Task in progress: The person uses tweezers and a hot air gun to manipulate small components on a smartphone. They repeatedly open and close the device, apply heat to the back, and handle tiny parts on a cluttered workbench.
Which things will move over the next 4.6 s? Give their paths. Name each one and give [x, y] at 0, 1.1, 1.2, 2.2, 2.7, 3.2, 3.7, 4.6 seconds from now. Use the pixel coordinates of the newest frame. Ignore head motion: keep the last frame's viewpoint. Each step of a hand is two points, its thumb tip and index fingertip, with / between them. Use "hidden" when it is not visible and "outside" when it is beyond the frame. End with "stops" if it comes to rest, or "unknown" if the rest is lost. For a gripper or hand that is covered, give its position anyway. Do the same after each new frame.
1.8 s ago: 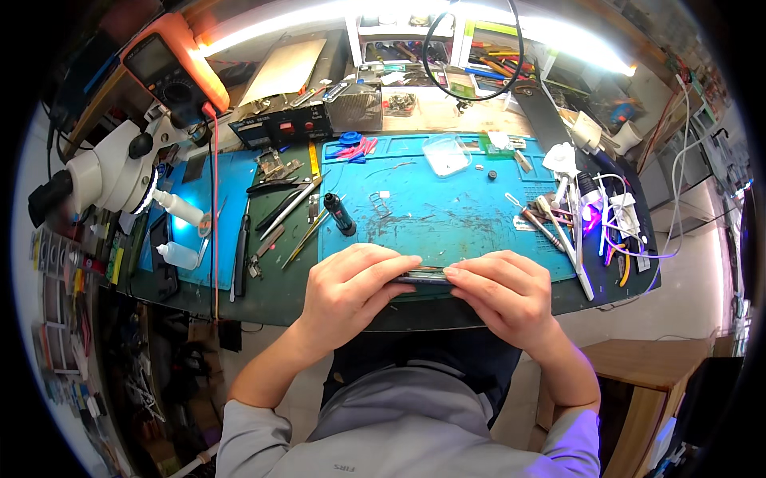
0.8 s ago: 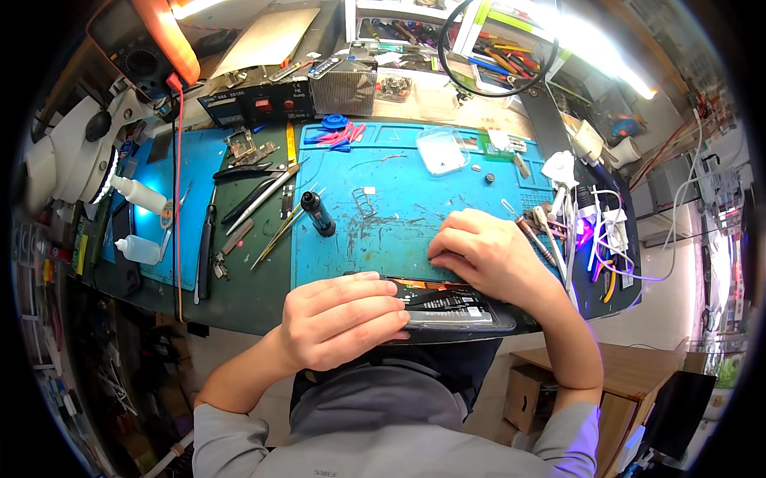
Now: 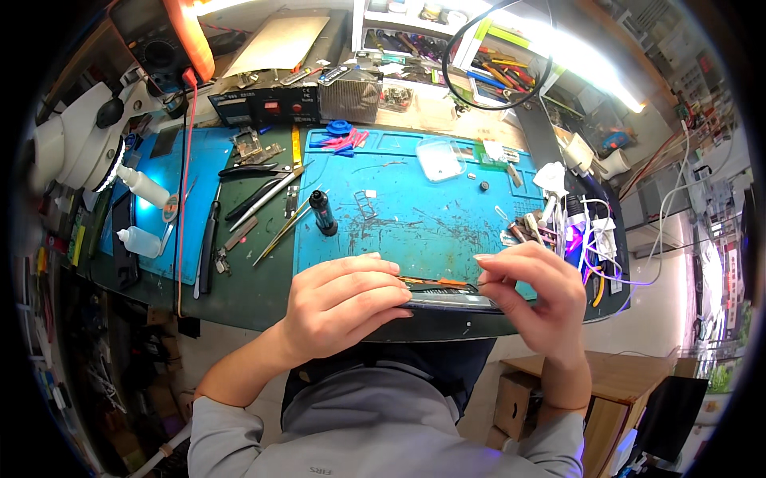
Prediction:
tiny phone side button: hidden hidden hidden [491, 286] [460, 299] [463, 294] [438, 302] [414, 315]
right hand: [485, 284]/[478, 256] [494, 292]/[491, 272] [505, 283]/[498, 274] [489, 297]/[490, 276] [468, 307]/[462, 294] [467, 303]/[466, 287] [444, 307]/[440, 293] [429, 319]/[423, 298]

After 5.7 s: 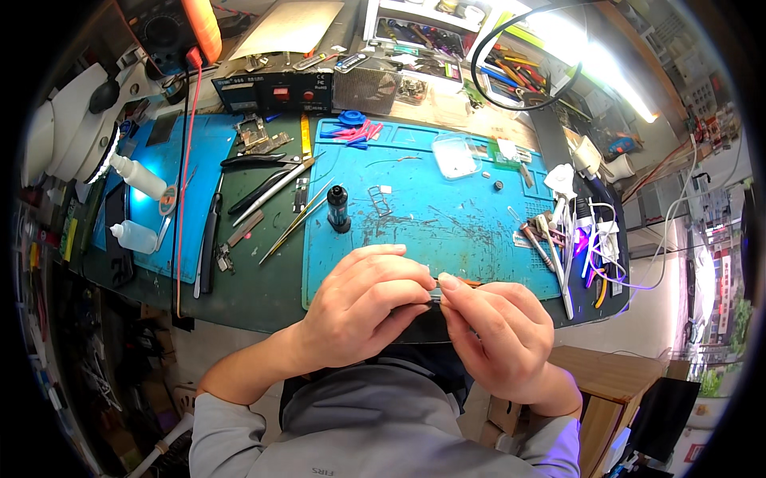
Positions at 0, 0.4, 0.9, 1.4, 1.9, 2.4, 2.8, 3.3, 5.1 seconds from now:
black smartphone: [434, 293] [434, 294] [443, 294] [439, 289] [436, 284] [435, 282] [439, 281] [439, 280] [439, 272]
left hand: [420, 305]/[423, 291] [418, 304]/[428, 292] [413, 300]/[427, 294] [410, 301]/[427, 290] [413, 289]/[428, 283] [413, 283]/[427, 280] [413, 284]/[428, 277] [412, 280]/[427, 275] [429, 288]/[434, 278]
right hand: [458, 310]/[448, 278] [461, 313]/[446, 277] [457, 306]/[460, 281] [456, 300]/[452, 280] [457, 307]/[450, 284] [457, 301]/[450, 278] [459, 298]/[453, 275] [458, 292]/[456, 268] [460, 293]/[451, 257]

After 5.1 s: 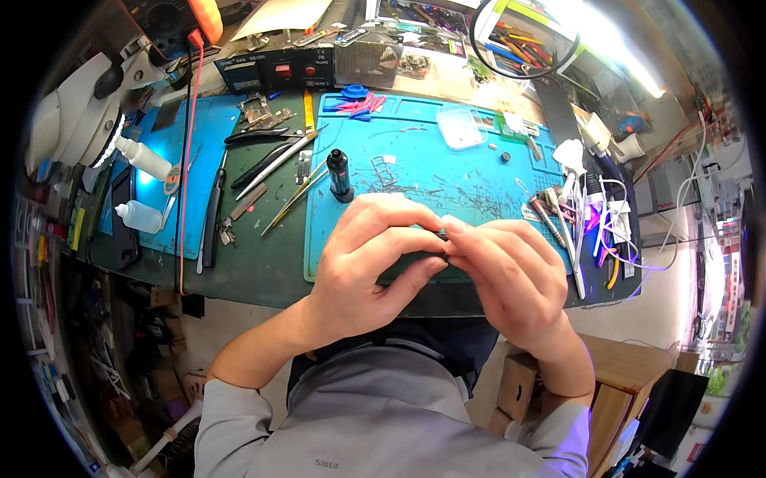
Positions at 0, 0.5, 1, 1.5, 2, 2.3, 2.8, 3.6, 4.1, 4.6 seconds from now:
black smartphone: [443, 239] [442, 241] [446, 242] [445, 242] [444, 241] [445, 255] [445, 263] [449, 254] [453, 251] [444, 246]
left hand: [434, 258]/[438, 245] [429, 254]/[430, 247] [435, 259]/[432, 250] [436, 261]/[432, 248] [428, 250]/[430, 240] [426, 263]/[430, 255] [423, 277]/[426, 272] [432, 262]/[434, 258] [431, 260]/[440, 252] [420, 254]/[435, 247]
right hand: [465, 262]/[453, 218] [453, 257]/[462, 241] [454, 260]/[462, 253] [454, 261]/[461, 253] [475, 245]/[482, 238] [469, 264]/[477, 255] [469, 284]/[475, 273] [470, 264]/[473, 257] [471, 266]/[482, 268] [472, 272]/[464, 247]

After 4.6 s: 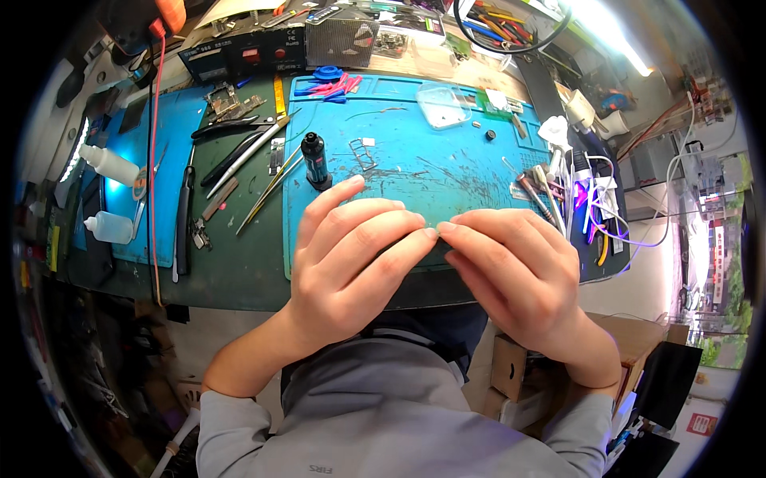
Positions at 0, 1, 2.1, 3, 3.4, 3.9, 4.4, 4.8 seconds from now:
black smartphone: [436, 232] [428, 232] [426, 233] [427, 231] [429, 229] [430, 210] stops
left hand: [409, 242]/[426, 234] [402, 235]/[420, 223] [397, 247]/[415, 232] [402, 246]/[416, 232] [397, 235]/[416, 226] [399, 191]/[418, 178] [395, 187]/[418, 166] [396, 188]/[421, 169]
right hand: [466, 258]/[458, 232] [462, 258]/[458, 223] [458, 258]/[451, 234] [457, 255]/[450, 233] [464, 251]/[457, 220] [456, 201]/[454, 179] [461, 197]/[444, 171] [455, 197]/[456, 178]

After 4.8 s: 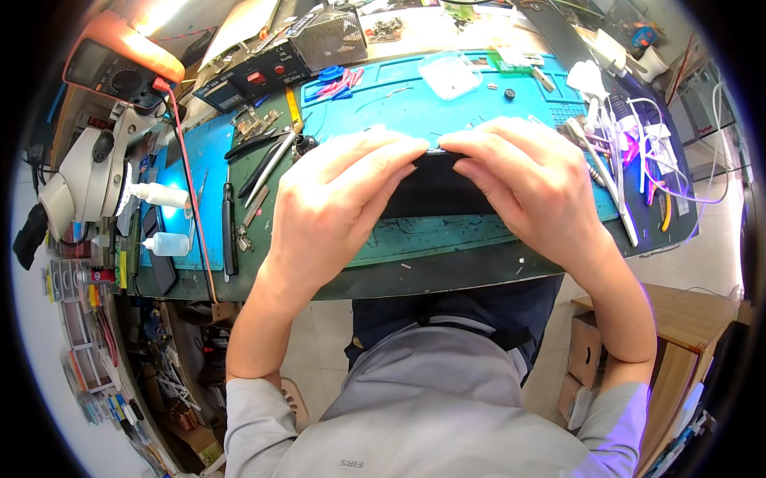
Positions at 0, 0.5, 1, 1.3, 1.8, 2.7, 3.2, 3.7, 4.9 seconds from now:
right hand: [465, 168]/[459, 147] [466, 169]/[457, 145] [466, 164]/[454, 139] [467, 166]/[454, 141] [467, 169]/[454, 143] [485, 171]/[449, 148] stops

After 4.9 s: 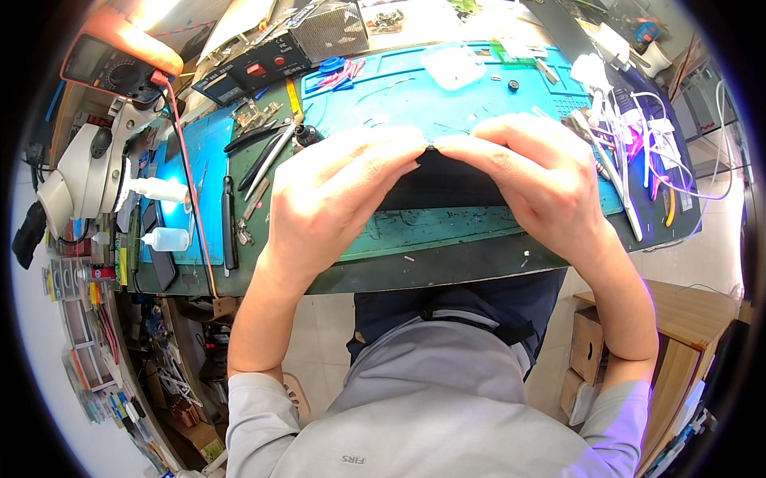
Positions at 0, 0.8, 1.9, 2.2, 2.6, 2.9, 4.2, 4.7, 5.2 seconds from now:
black smartphone: [436, 179] [433, 179] [428, 168] stops
left hand: [401, 165]/[415, 146] [403, 165]/[419, 143] [407, 196]/[403, 166] [410, 186]/[403, 161] [413, 195]/[403, 169] [415, 195]/[407, 172] [420, 195]/[413, 171] [421, 193]/[413, 172] [422, 196]/[413, 166]
right hand: [495, 164]/[453, 140] [473, 159]/[445, 131] [481, 159]/[473, 124] stops

